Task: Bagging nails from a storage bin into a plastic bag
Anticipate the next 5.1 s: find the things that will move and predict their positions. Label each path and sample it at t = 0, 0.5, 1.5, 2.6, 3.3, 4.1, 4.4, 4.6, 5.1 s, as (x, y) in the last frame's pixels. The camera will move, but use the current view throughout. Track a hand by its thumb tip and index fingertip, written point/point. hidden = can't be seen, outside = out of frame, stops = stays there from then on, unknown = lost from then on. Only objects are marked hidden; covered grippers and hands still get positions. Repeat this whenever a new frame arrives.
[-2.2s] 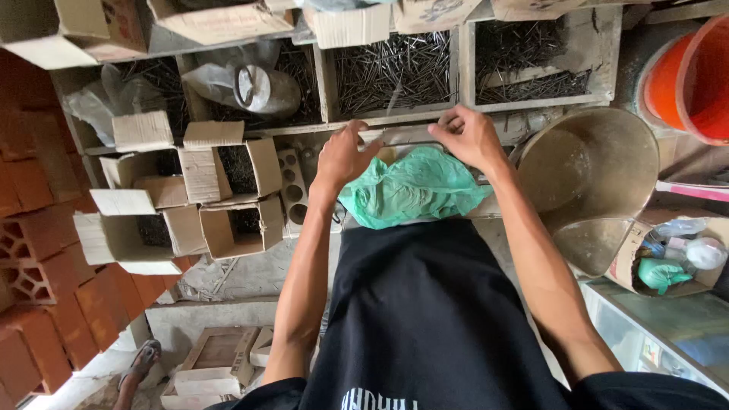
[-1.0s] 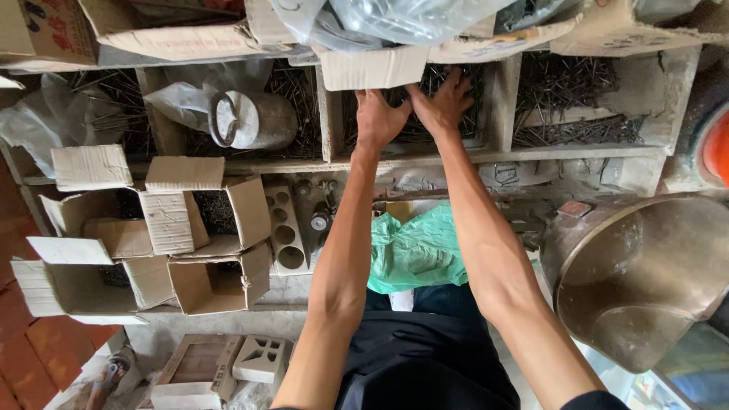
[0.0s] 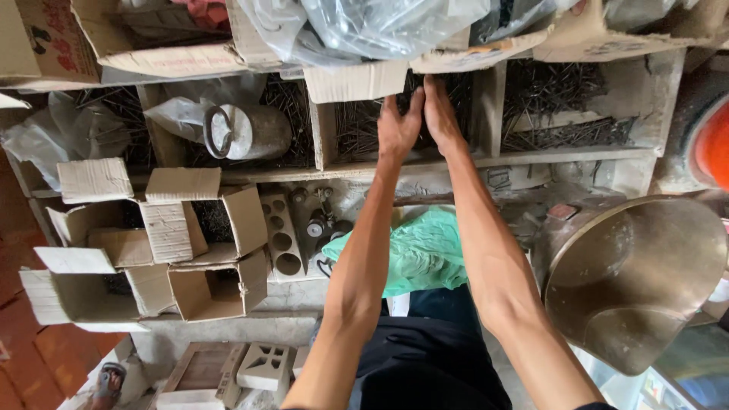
handful of steel nails: (415, 102) (412, 111) (413, 116) (450, 240) (427, 260) (422, 277) stops
left hand: (419, 90)/(397, 81) (417, 105)/(402, 98) (418, 112)/(414, 106) (461, 260)/(454, 242) (427, 258)/(423, 246) (414, 275)/(417, 249) (403, 274)/(411, 243) (393, 268)/(399, 246) (406, 219)/(395, 220)
right hand: (430, 76)/(425, 68) (420, 92)/(422, 89) (400, 108)/(400, 109) (447, 227)/(442, 220) (424, 231)/(422, 226) (432, 255)/(433, 245) (421, 266)/(435, 238) (426, 276)/(444, 244) (437, 263)/(441, 252)

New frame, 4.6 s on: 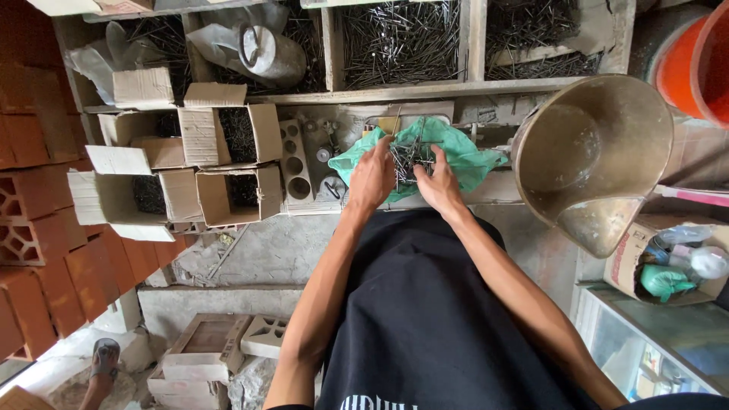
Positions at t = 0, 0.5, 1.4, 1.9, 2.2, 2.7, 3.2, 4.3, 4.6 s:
left hand: (388, 160)/(394, 140) (401, 129)/(392, 134) (419, 146)/(414, 144) (411, 164)/(406, 160) (410, 166)/(407, 162) (393, 124)/(390, 124) (405, 164)/(400, 161) (373, 159)/(372, 157) (387, 135)/(377, 119)
right hand: (416, 168)/(433, 147) (426, 157)/(430, 155) (428, 97)/(434, 98) (437, 149)/(438, 142) (445, 156)/(450, 152) (441, 128)/(453, 124) (437, 164)/(438, 165) (428, 157)/(429, 157) (421, 144)/(419, 140)

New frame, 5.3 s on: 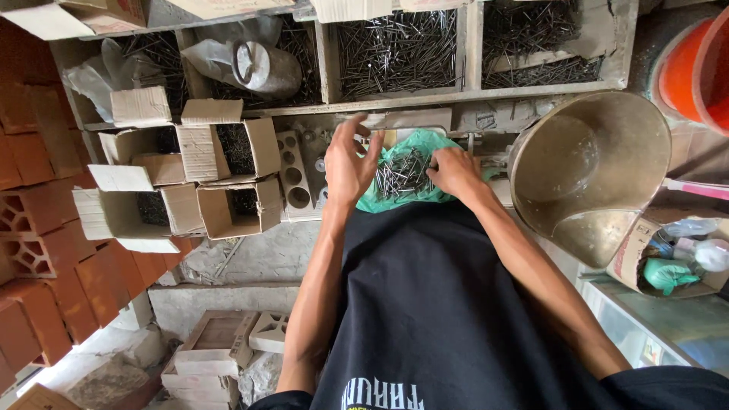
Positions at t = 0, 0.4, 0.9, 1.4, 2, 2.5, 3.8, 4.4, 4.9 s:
left hand: (380, 134)/(367, 117) (387, 169)/(385, 164) (396, 173)/(391, 171) (387, 176)/(385, 169) (369, 189)/(367, 186) (382, 159)/(375, 152) (384, 169)/(374, 167) (383, 179)/(375, 180) (390, 178)/(378, 182)
right hand: (428, 175)/(433, 171) (422, 137)/(426, 115) (416, 158)/(421, 150) (418, 141)/(421, 142) (406, 160)/(410, 158) (413, 181)/(421, 175) (423, 144)/(435, 106) (421, 172)/(430, 171) (419, 147)/(426, 124)

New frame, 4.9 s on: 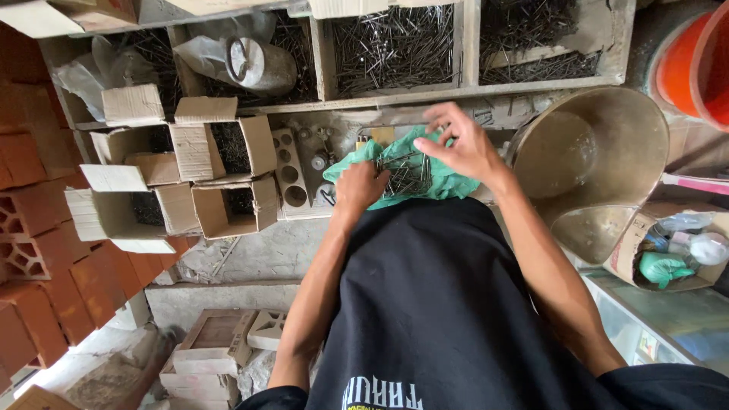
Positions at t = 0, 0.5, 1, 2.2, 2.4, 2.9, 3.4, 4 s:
left hand: (388, 176)/(375, 180) (387, 180)/(378, 183) (382, 142)/(374, 137) (395, 153)/(393, 155) (387, 126)/(383, 119) (389, 167)/(389, 158) (377, 156)/(372, 159) (391, 161)/(393, 155)
right hand: (417, 145)/(423, 121) (421, 159)/(430, 160) (421, 135)/(423, 139) (420, 166)/(429, 170) (417, 170)/(428, 172) (429, 120)/(432, 123) (421, 173)/(429, 174) (416, 175)/(433, 170)

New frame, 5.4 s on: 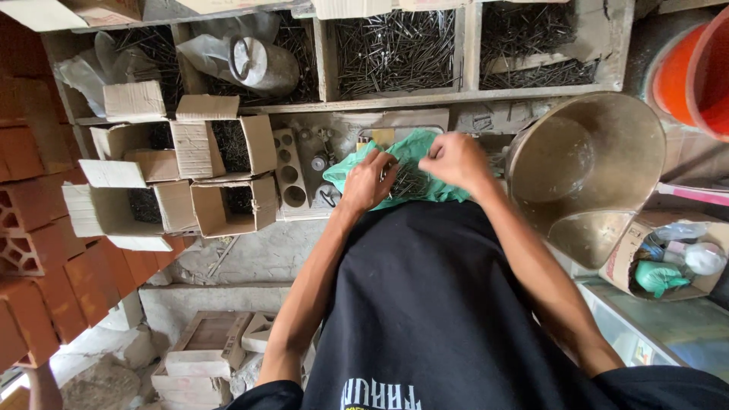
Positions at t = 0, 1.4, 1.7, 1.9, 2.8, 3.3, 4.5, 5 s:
left hand: (398, 170)/(395, 164) (383, 175)/(380, 161) (379, 172)/(379, 161) (380, 175)/(378, 159) (386, 177)/(388, 171) (389, 134)/(375, 111) (385, 136)/(372, 133) (381, 187)/(373, 186)
right hand: (422, 165)/(429, 163) (415, 147)/(423, 129) (397, 166)/(410, 171) (403, 165)/(412, 171) (418, 187)/(422, 181) (418, 184)/(426, 181) (423, 182)/(431, 178) (413, 180)/(415, 164)

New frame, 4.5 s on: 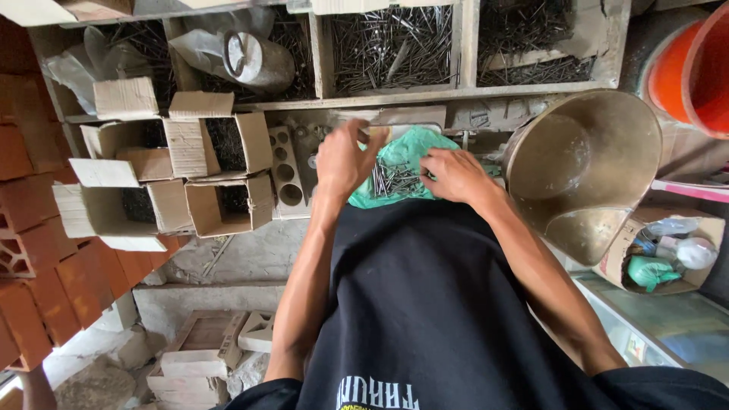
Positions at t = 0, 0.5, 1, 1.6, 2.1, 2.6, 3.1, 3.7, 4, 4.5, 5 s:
left hand: (384, 134)/(370, 131) (378, 185)/(370, 185) (388, 190)/(378, 183) (386, 189)/(375, 188) (389, 188)/(383, 185) (369, 147)/(364, 145) (386, 190)/(377, 188) (364, 166)/(346, 162) (379, 165)/(366, 160) (382, 193)/(375, 186) (378, 193)/(376, 195)
right hand: (421, 180)/(429, 176) (411, 179)/(412, 162) (410, 183)/(416, 179) (415, 152)/(420, 140) (407, 182)/(410, 174) (414, 174)/(419, 174) (409, 177)/(410, 169) (408, 185)/(416, 181) (407, 168)/(412, 161) (407, 190)/(408, 172) (398, 181)/(406, 177)

